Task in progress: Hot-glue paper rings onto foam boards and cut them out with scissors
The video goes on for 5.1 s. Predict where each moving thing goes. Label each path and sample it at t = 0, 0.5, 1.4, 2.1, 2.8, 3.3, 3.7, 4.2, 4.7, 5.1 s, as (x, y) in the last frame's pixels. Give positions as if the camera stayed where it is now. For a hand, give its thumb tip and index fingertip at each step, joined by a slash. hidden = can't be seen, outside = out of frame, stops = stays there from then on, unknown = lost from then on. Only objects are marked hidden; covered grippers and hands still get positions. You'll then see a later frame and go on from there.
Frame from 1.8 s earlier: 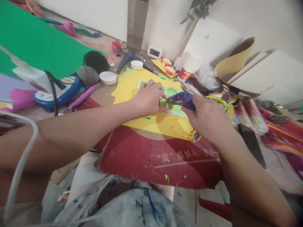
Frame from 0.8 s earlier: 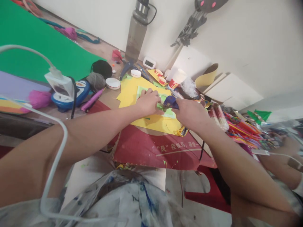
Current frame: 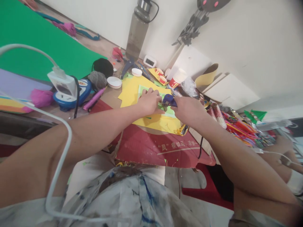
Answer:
blue hot glue gun: (169, 100) (170, 101) (172, 101) (176, 105) (174, 104) (175, 104) (172, 105) stops
right hand: (174, 107)/(175, 105) (175, 107)/(177, 105) (176, 108)/(178, 107) (177, 111)/(178, 110) (177, 111)/(178, 110) (177, 111)/(179, 111) (172, 112)/(173, 109) (174, 112)/(173, 110) (171, 111)/(171, 113) (171, 112)/(174, 115)

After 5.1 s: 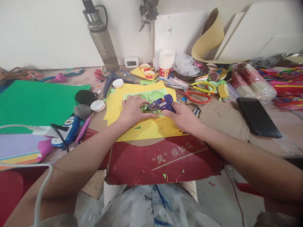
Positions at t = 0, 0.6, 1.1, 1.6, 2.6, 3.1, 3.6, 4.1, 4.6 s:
blue hot glue gun: (163, 103) (162, 103) (164, 101) (163, 100) (175, 97) (170, 97) (166, 99) (168, 101) (169, 101)
light green foam board with paper rings: (146, 104) (147, 103) (147, 105) (148, 105) (149, 105) (149, 105) (148, 104) (155, 107) (155, 107)
left hand: (154, 115)/(149, 106) (153, 115)/(149, 106) (154, 115)/(150, 106) (156, 115)/(151, 106) (157, 115)/(150, 105) (148, 116)/(146, 107) (150, 115)/(141, 106) (148, 115)/(147, 104) (149, 115)/(147, 104)
right hand: (165, 110)/(169, 114) (164, 110)/(165, 112) (169, 108)/(170, 108) (168, 108)/(171, 106) (176, 106)/(179, 109) (171, 105)/(174, 108) (167, 107)/(167, 108) (169, 108)/(166, 106) (169, 109)/(166, 107)

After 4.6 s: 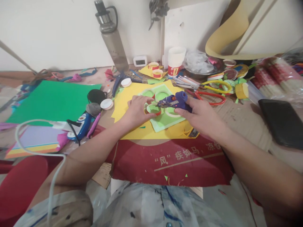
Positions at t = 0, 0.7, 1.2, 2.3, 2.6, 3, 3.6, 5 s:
left hand: (154, 114)/(153, 104) (152, 113)/(152, 103) (153, 115)/(154, 99) (144, 105)/(146, 105) (150, 111)/(148, 105) (152, 112)/(147, 107) (143, 96)/(143, 87) (143, 115)/(144, 96)
right hand: (175, 110)/(173, 107) (173, 110)/(173, 108) (172, 110)/(171, 108) (172, 110)/(170, 106) (171, 112)/(171, 110) (171, 112)/(171, 109) (174, 109)/(174, 105) (180, 109)/(181, 110)

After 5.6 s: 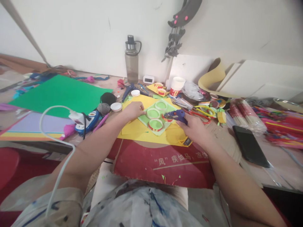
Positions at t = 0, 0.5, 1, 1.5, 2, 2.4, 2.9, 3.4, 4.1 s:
blue hot glue gun: (177, 115) (178, 114) (182, 111) (180, 113) (184, 112) (180, 112) (187, 109) (181, 114) (182, 111)
left hand: (144, 113)/(143, 110) (142, 115)/(136, 119) (144, 114)/(144, 113) (147, 112)/(145, 110) (146, 114)/(146, 111) (148, 116)/(147, 116) (147, 105)/(150, 100) (146, 103)/(148, 99) (140, 103)/(144, 104)
right hand: (177, 121)/(177, 122) (179, 120)/(177, 118) (182, 117)/(182, 115) (180, 119)/(181, 117) (184, 119)/(185, 117) (180, 118)/(180, 115) (185, 116)/(186, 114) (182, 120)/(181, 116) (181, 117)/(181, 115)

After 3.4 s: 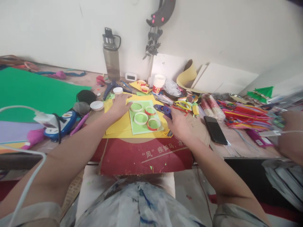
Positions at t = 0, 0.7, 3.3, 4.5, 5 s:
blue hot glue gun: (164, 110) (164, 108) (159, 109) (152, 109) (156, 104)
left hand: (130, 102)/(131, 97) (123, 102)/(127, 102) (123, 107)/(125, 107) (126, 116)/(122, 117) (129, 109)/(127, 111)
right hand: (165, 115)/(163, 111) (164, 113)/(163, 111) (158, 114)/(160, 112) (152, 115)/(154, 112) (155, 110)/(156, 103)

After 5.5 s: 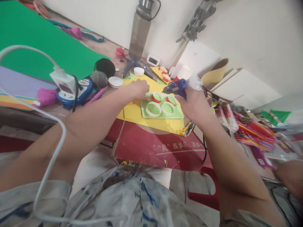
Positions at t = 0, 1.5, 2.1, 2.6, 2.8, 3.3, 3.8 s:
blue hot glue gun: (177, 87) (166, 91) (167, 92) (167, 90) (168, 92) (171, 92) (167, 90)
right hand: (175, 96)/(177, 94) (165, 97)/(168, 100) (164, 98)/(170, 99) (163, 96)/(168, 98) (164, 98)/(170, 99) (167, 98)/(172, 99) (162, 96)/(169, 98)

